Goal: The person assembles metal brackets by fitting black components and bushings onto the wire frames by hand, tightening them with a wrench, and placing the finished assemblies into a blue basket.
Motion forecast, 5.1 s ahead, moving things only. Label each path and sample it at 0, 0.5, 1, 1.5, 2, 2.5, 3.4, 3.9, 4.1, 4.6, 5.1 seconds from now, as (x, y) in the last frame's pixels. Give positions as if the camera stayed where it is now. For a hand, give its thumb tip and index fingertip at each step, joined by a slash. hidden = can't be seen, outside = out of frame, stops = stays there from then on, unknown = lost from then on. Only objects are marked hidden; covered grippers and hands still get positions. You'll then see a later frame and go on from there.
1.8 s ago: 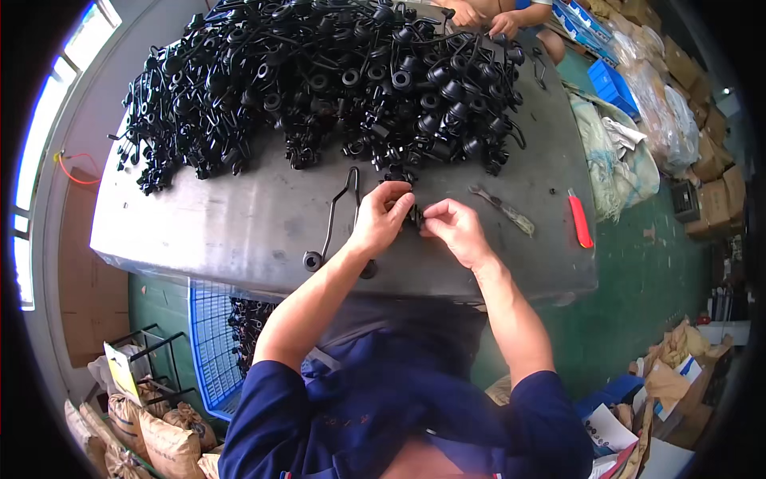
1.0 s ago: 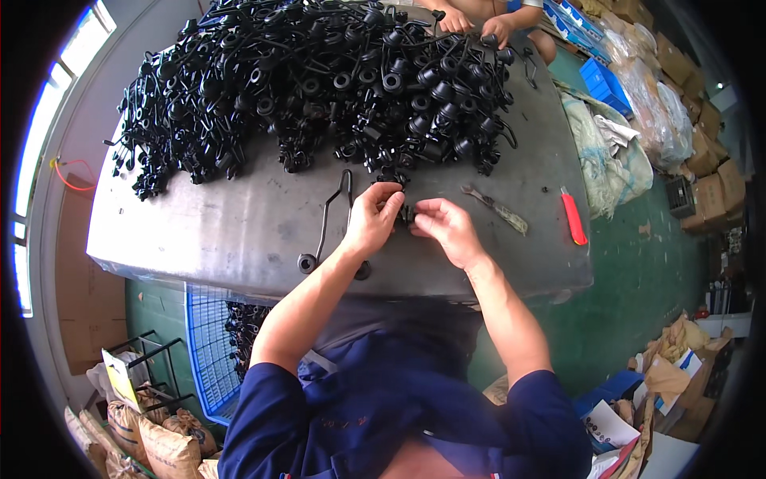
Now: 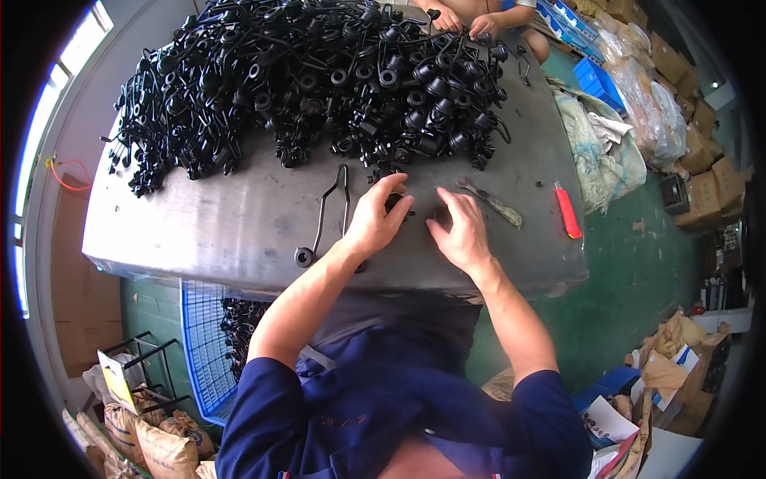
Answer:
black wire frame with two round bushings: (334, 218) (334, 218) (334, 218) (334, 218) (334, 218) (334, 218) (356, 229) stops
black metal clamp with bolt: (397, 205) (407, 231) (414, 231) (409, 224) (345, 212) (337, 211) (352, 219) (358, 219) stops
small black clamp plate: hidden hidden hidden hidden hidden hidden hidden (409, 210) (377, 217) stops
left hand: (405, 198)/(401, 176) (460, 318)/(495, 303) (446, 450)/(491, 450) (419, 425)/(449, 430) (395, 416)/(395, 388) (325, 212)/(325, 203) (340, 209)/(336, 195) (350, 213)/(344, 198) (348, 213)/(344, 198) (367, 218)/(348, 198) (366, 216)/(349, 201)
right hand: (435, 220)/(442, 187) (406, 249)/(407, 221) (403, 239)/(411, 219) (398, 235)/(403, 215) (341, 222)/(337, 202) (331, 217)/(326, 194) (395, 225)/(392, 199) (413, 211)/(416, 207) (379, 210)/(384, 209) (383, 215)/(385, 212) (382, 218)/(383, 210)

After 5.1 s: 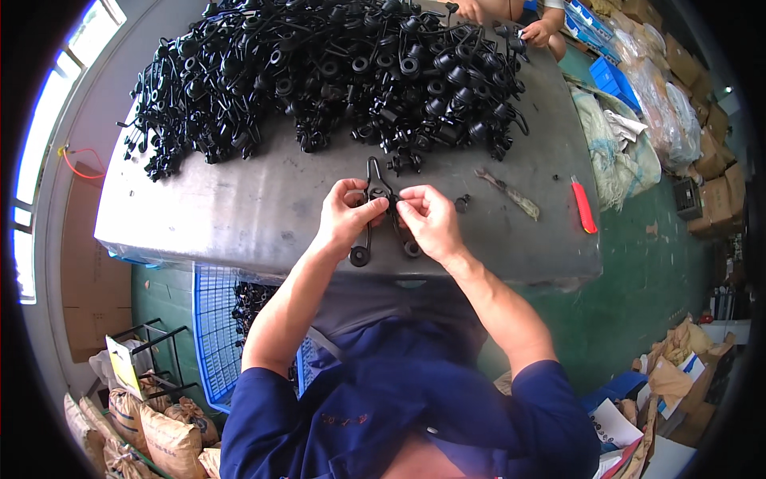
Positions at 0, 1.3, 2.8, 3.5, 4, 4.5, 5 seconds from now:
black wire frame with two round bushings: (379, 211) (382, 214) (388, 219) (387, 217) (388, 215) (394, 211) (401, 210)
black metal clamp with bolt: (379, 201) (376, 203) (380, 213) (379, 211) (382, 213) (390, 211) (398, 211)
small black round washer: (461, 205) (395, 206) hidden hidden hidden hidden hidden
small black nut: (467, 198) (467, 198) (398, 213) (396, 210) (404, 216) (409, 216) (413, 214)
left hand: (385, 200)/(367, 186) (389, 198)/(373, 184) (373, 189)/(383, 187) (373, 186)/(380, 185) (375, 188)/(381, 183) (382, 190)/(387, 182) (396, 194)/(396, 182)
right hand: (400, 204)/(402, 195) (403, 212)/(401, 204) (405, 218)/(403, 210) (400, 205)/(411, 220) (406, 207)/(407, 222) (412, 202)/(413, 225) (417, 205)/(417, 229)

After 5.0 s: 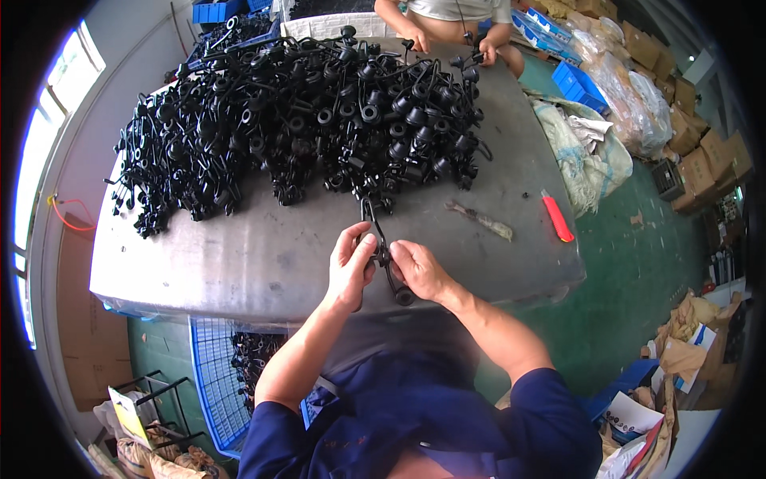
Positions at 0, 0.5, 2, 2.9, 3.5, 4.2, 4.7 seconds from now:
black wire frame with two round bushings: (377, 253) (335, 245) (361, 259) (262, 412) hidden hidden hidden
black metal clamp with bolt: (375, 253) (328, 242) (349, 285) (260, 413) hidden hidden hidden
small black nut: (389, 254) (347, 236) hidden hidden hidden hidden hidden
left hand: (371, 237)/(370, 226) (321, 227)/(312, 218) (375, 315)/(349, 218) (263, 419)/(255, 409) (218, 369)/(204, 359) (353, 116)/(357, 88) (362, 57)/(364, 41)
right hand: (392, 246)/(395, 267) (496, 234)/(499, 217) (386, 279)/(384, 289) (499, 207)/(501, 219) (498, 212)/(499, 216) (484, 233)/(494, 229) (487, 229)/(496, 228)

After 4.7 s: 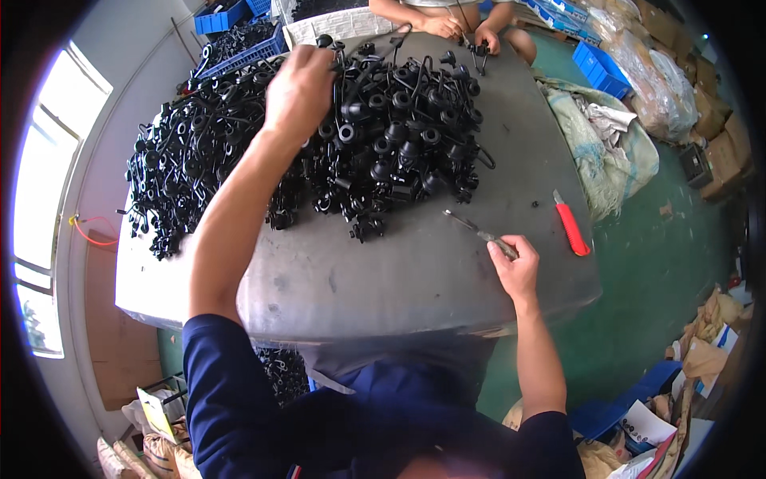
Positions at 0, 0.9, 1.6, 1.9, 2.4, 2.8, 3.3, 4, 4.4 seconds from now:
black metal clamp with bolt: hidden (365, 228) (384, 248) (384, 254) (382, 250) (382, 250) (387, 256) (389, 266) (391, 255)
left hand: (332, 73)/(330, 56) (354, 318)/(370, 298) (394, 253)/(394, 249) (388, 253)/(390, 250) (385, 247)/(388, 245) (384, 248)/(387, 245) (395, 265)/(387, 244) (397, 271)/(385, 238) (331, 277)/(322, 262)
right hand: (493, 244)/(503, 242) (361, 233)/(371, 215) (410, 242)/(405, 242) (405, 249)/(402, 250) (404, 247)/(399, 244) (403, 248)/(399, 244) (413, 254)/(411, 234) (395, 280)/(388, 252) (387, 268)/(388, 246)

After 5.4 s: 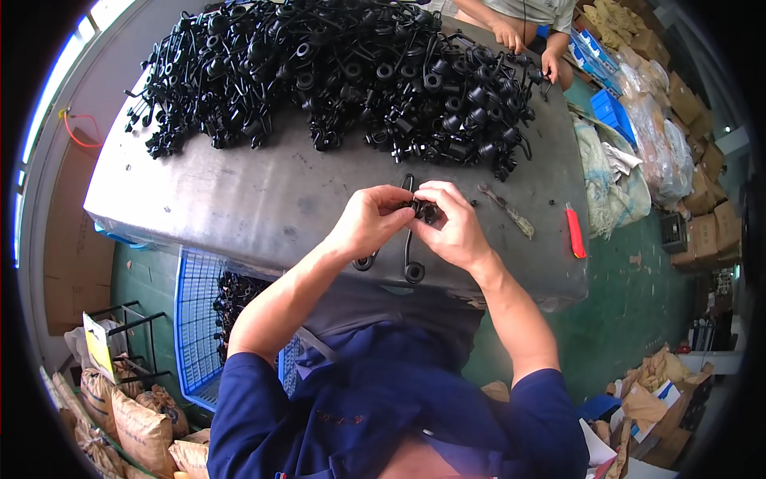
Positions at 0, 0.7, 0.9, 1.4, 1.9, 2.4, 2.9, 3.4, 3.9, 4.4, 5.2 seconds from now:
black metal clamp with bolt: (423, 210) (396, 214) stops
small black clamp plate: hidden (459, 204) (459, 204) (457, 204) (413, 219) (413, 220) hidden hidden hidden hidden hidden
small black round washer: hidden (465, 210) (465, 210) (465, 210) (465, 210) (465, 210) (466, 210) (413, 224) (412, 223) hidden hidden
small black nut: (474, 204) (474, 204) (474, 204) (474, 204) (474, 204) (474, 204) (474, 204) (474, 204) (474, 204) (475, 205) (416, 222)
left hand: (409, 211)/(410, 200) (379, 207)/(384, 193) (389, 208)/(389, 196) (396, 208)/(390, 190) (388, 208)/(387, 191) (404, 222)/(393, 195) (404, 216)/(398, 197) (399, 192)/(398, 193) (407, 221)/(408, 201) (397, 209)/(406, 197) (408, 218)/(408, 199)
right hand: (414, 221)/(419, 193) (393, 223)/(397, 202) (393, 224)/(398, 204) (457, 209)/(460, 196) (414, 219)/(419, 219) (416, 222)/(416, 221) (467, 213)/(472, 202) (417, 234)/(422, 223) (412, 233)/(413, 222) (473, 207)/(478, 196) (420, 225)/(430, 230)

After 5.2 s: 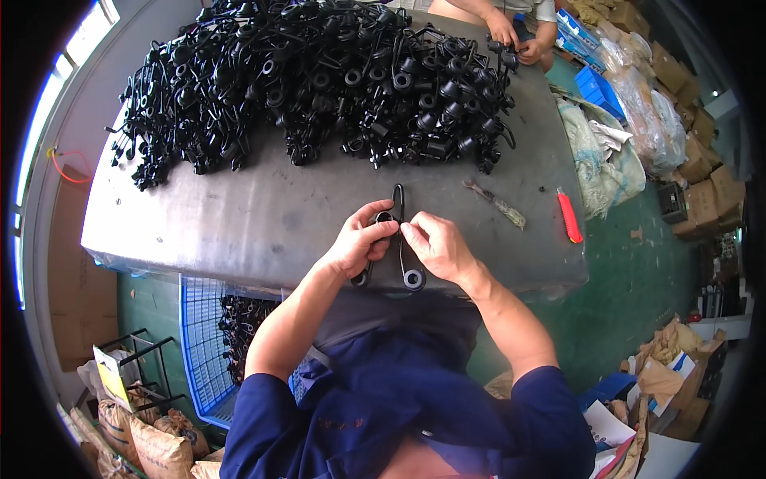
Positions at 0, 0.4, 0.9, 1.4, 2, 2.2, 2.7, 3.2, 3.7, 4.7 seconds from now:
wrench with wrapped handle: (496, 204) (496, 204) (496, 204) (477, 209) (435, 193) (414, 229) (467, 242) (426, 261) (412, 258) (497, 205)
black wire frame with two round bushings: (390, 237) (392, 237) (394, 237) (362, 211) (361, 211) (362, 209) (402, 229) (394, 223) (369, 196) (247, 339)
black metal clamp with bolt: (384, 224) (385, 224) (392, 227) (356, 202) (354, 201) (354, 198) (393, 251) (387, 254) (362, 227) (249, 345)
small black nut: (401, 228) (404, 227) (409, 231) (376, 193) (373, 192) (373, 188) hidden hidden hidden hidden
left hand: (393, 225)/(392, 204) (393, 221)/(394, 205) (394, 222)/(394, 207) (355, 195)/(347, 177) (353, 198)/(340, 179) (352, 195)/(338, 176) (408, 266)/(407, 225) (406, 277)/(400, 236) (383, 239)/(369, 197) (254, 341)/(244, 338)
right hand: (406, 230)/(417, 233) (408, 223)/(412, 236) (416, 225)/(420, 233) (484, 231)/(488, 222) (439, 228)/(444, 216) (423, 248)/(428, 232) (480, 204)/(482, 200) (427, 231)/(423, 256) (419, 248)/(417, 273) (521, 205)/(521, 220)

